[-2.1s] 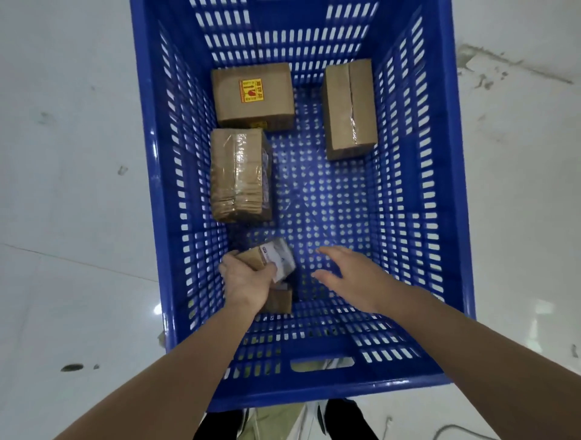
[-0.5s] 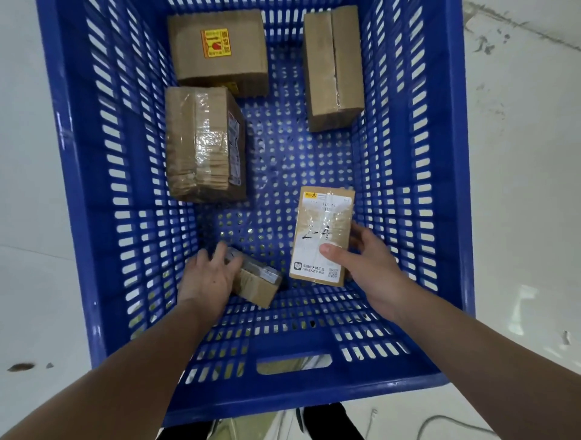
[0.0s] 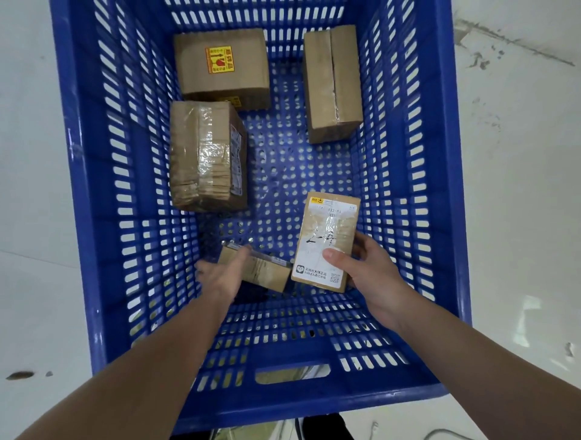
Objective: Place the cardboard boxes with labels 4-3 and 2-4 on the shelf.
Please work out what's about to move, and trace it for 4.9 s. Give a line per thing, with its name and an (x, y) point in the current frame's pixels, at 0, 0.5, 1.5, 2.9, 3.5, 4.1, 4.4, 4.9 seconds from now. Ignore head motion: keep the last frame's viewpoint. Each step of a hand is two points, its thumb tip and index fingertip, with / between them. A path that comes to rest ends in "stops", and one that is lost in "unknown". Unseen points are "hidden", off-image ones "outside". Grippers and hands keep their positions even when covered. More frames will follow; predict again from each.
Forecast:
small cardboard box labeled 2-4: (326, 241) (339, 244) hidden hidden hidden hidden hidden hidden
small cardboard box labeled 4-3: (256, 268) (264, 253) hidden hidden hidden hidden hidden hidden
left hand: (250, 244)/(201, 261) (278, 263)/(247, 251) unknown
right hand: (325, 251)/(339, 231) (338, 258)/(353, 231) unknown

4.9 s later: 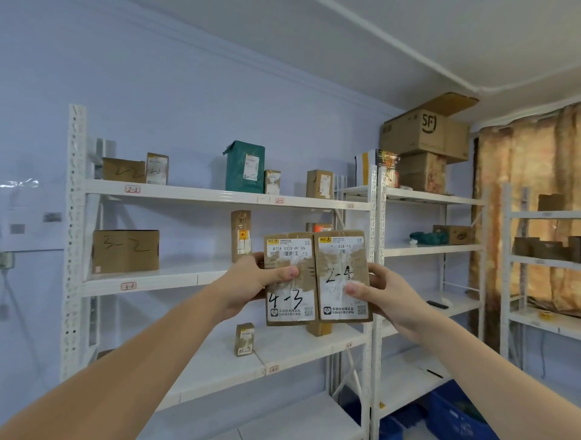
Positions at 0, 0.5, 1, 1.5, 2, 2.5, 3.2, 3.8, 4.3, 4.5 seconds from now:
small cardboard box labeled 2-4: (342, 276) (381, 253) (379, 234) (361, 217) (361, 193) (349, 195) stops
small cardboard box labeled 4-3: (290, 279) (343, 260) (349, 239) (338, 218) (336, 209) (338, 212) (340, 219) (354, 240) (358, 277) (351, 293)
left hand: (297, 273)/(289, 260) (350, 255)/(344, 252) (357, 235)/(349, 231) (344, 216)/(340, 213) (341, 207)/(334, 203) (342, 210)/(330, 206) (342, 217)/(334, 214) (359, 238)/(347, 233) (361, 280)/(351, 271) (353, 298)/(342, 288)
right hand: (347, 290)/(348, 269) (381, 264)/(382, 254) (375, 242)/(374, 236) (358, 221)/(357, 217) (353, 190)/(353, 189) (339, 196)/(343, 196) (345, 198)/(350, 194) (360, 239)/(353, 227) (361, 286)/(353, 271) (354, 302)/(343, 285)

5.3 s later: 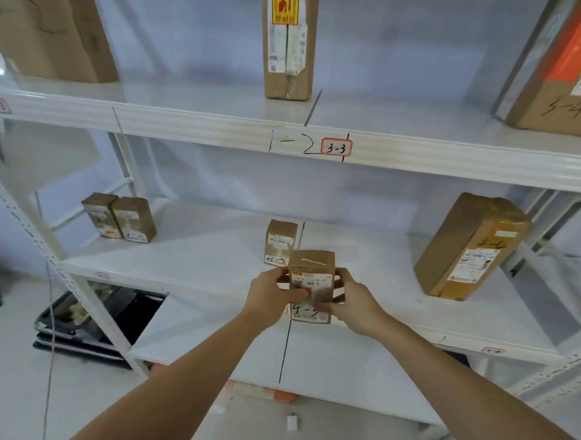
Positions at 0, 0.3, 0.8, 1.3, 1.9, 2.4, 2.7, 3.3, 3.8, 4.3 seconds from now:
small cardboard box labeled 4-3: (311, 286) (317, 271) (313, 253) stops
left hand: (303, 293)/(301, 277) (307, 278)/(303, 265) (302, 266)/(294, 265) (270, 281)/(267, 277) (77, 386)/(73, 349) unknown
right hand: (318, 308)/(326, 274) (322, 293)/(327, 271) (317, 271)/(322, 252) (315, 271)/(325, 245) (202, 290)/(207, 251) unknown

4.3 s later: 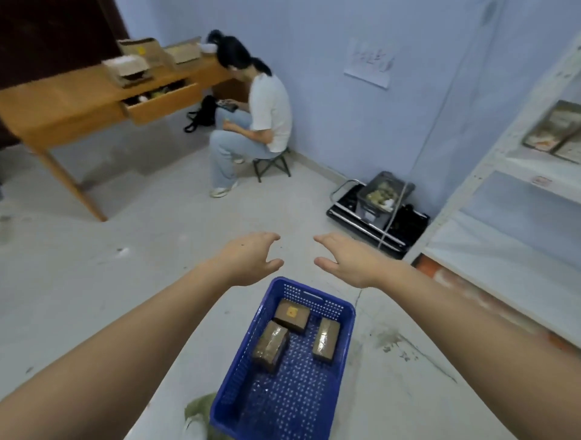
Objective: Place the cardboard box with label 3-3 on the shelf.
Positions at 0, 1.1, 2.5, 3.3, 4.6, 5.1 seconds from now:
taped cardboard box labeled 3-3: (271, 346) (270, 342) (319, 277) hidden hidden hidden
left hand: (283, 258)/(278, 232) (276, 334)/(272, 325) (303, 266)/(312, 271) unknown
right hand: (315, 256)/(316, 233) (280, 349)/(288, 346) (324, 287)/(335, 275) unknown

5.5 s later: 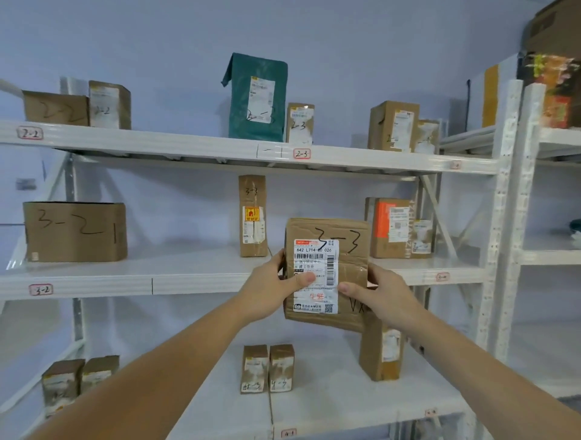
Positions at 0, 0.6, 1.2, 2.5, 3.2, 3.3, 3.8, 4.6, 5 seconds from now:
taped cardboard box labeled 3-3: (326, 274) (301, 237) (298, 229) (295, 231) (295, 231) hidden hidden hidden hidden
left hand: (315, 272)/(305, 249) (287, 248)/(283, 242) (285, 238)/(275, 248) (254, 263)/(250, 250) outside outside unknown
right hand: (337, 284)/(344, 261) (309, 247)/(313, 232) (301, 243)/(305, 229) (287, 262)/(278, 247) (142, 432)/(109, 386) outside unknown

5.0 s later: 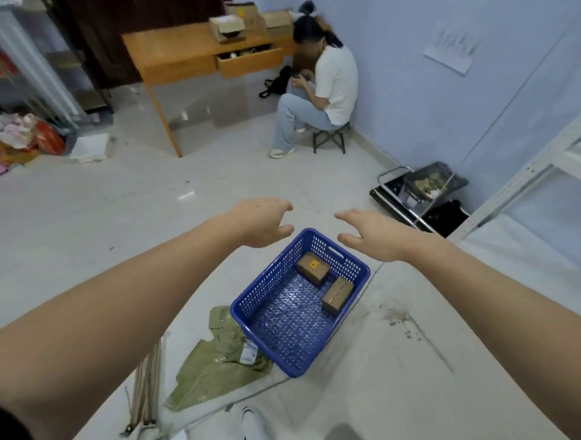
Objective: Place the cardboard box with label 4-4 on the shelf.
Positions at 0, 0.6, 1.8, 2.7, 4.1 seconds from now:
cardboard box labeled 4-4 with yellow fragile stickers: (313, 268) (313, 268) (311, 265) (361, 170) outside
left hand: (294, 224)/(290, 203) (316, 207)/(315, 199) (302, 261)/(298, 259) (350, 145)/(345, 154) outside
right hand: (339, 233)/(337, 210) (345, 221)/(346, 215) (313, 268)/(319, 275) (368, 173)/(398, 161) outside

